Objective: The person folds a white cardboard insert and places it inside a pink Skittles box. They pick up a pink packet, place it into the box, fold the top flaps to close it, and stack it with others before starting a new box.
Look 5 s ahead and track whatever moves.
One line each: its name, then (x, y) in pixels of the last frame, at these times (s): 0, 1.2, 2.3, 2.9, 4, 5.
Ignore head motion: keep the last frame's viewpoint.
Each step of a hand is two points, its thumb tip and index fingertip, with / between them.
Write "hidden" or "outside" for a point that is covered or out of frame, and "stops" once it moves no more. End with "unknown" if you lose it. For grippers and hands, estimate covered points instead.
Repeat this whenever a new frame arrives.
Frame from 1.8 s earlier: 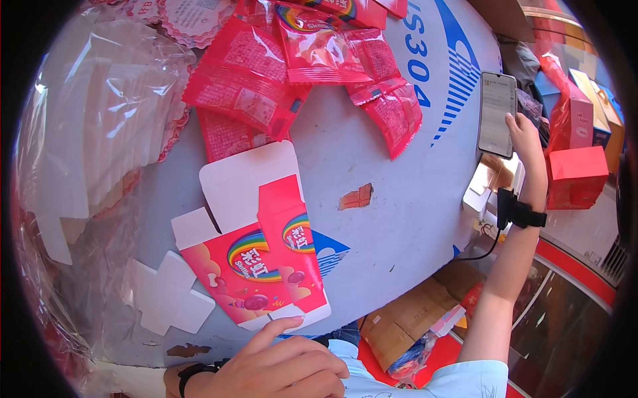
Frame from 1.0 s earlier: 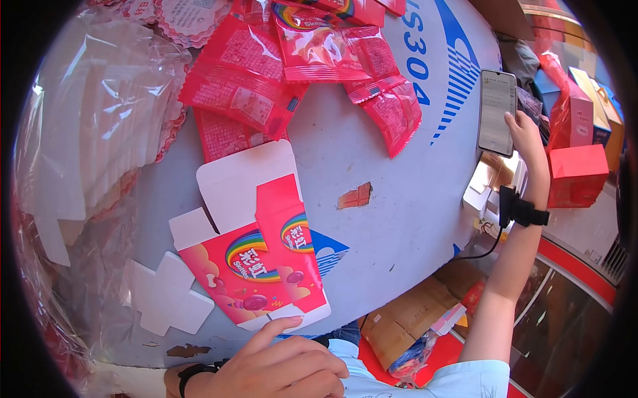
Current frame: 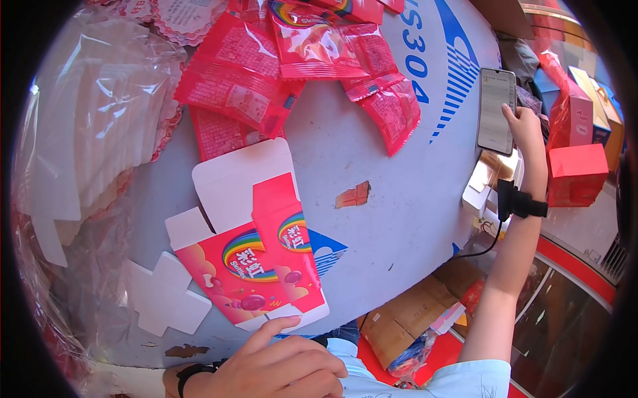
right hand: (503, 102)/(510, 118) (502, 104)/(507, 114) (505, 107)/(500, 105) (504, 109)/(501, 104) (498, 117)/(500, 102) (499, 111)/(502, 106)

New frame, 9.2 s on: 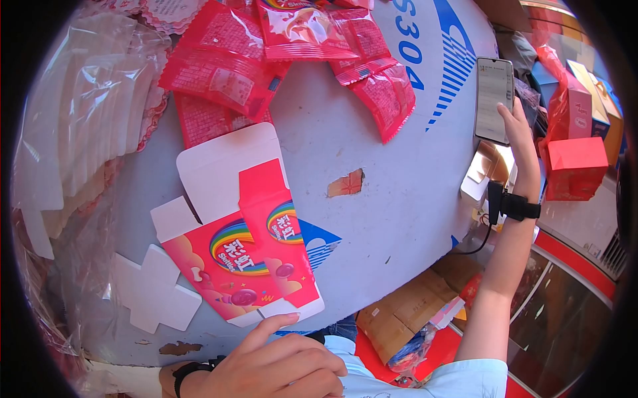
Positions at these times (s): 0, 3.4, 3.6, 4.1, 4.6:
right hand: (497, 102)/(498, 94) (493, 112)/(498, 94) (493, 112)/(498, 95) (515, 92)/(504, 90) (514, 98)/(496, 95)

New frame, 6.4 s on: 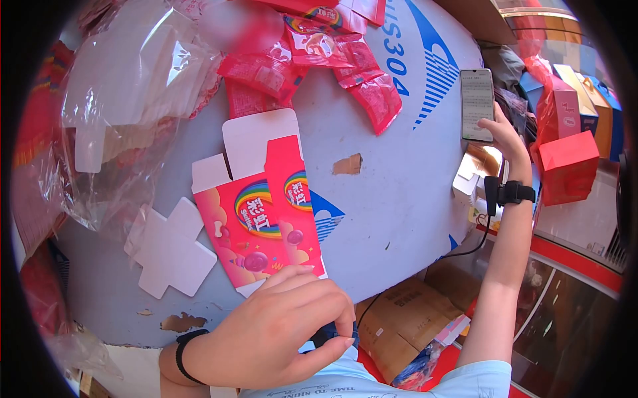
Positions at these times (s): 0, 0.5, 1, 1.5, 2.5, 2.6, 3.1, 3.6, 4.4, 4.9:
smartphone with patterned white case: (477, 105) (478, 106) (476, 102) (453, 83) (459, 103) stops
pink Skittles box: (260, 211) (260, 211) (260, 211) (260, 211) (268, 253) (284, 268) (323, 339) (325, 347) (320, 377) (327, 383)
left hand: (342, 343)/(334, 339) (343, 342)/(336, 338) (345, 340)/(336, 336) (351, 345)/(342, 339) (279, 330)/(230, 269) (300, 344)/(247, 299) (316, 376)/(305, 359) (320, 378)/(331, 362) outside/(344, 361) outside/(352, 367)
right hand: (478, 123)/(480, 99) (477, 123)/(479, 99) (490, 100)/(479, 97) (446, 95)/(456, 82) (318, 280)/(312, 214) (319, 323)/(339, 244) (360, 358)/(440, 359) (353, 368)/(362, 367) (353, 389)/(353, 379) outside/(340, 397)

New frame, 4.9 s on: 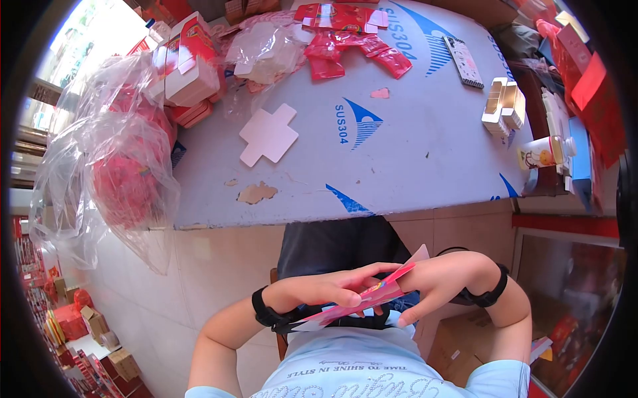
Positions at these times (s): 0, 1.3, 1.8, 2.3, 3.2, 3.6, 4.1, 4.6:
pink Skittles box: (369, 295) (347, 208) (361, 212) (374, 203) (376, 231) (373, 244) (372, 242) (328, 183)
left hand: (361, 299)/(398, 267) (339, 215)/(337, 196) (344, 208)/(351, 208) (362, 234)/(351, 200) (361, 234)/(344, 176) (353, 233)/(353, 204) (347, 230)/(350, 200) (287, 194)/(269, 170)
right hand: (400, 328)/(379, 309) (377, 227)/(372, 205) (392, 210)/(383, 202) (393, 219)/(390, 201) (393, 233)/(405, 173) (389, 241)/(387, 204) (385, 243)/(384, 193) (377, 248)/(391, 181)

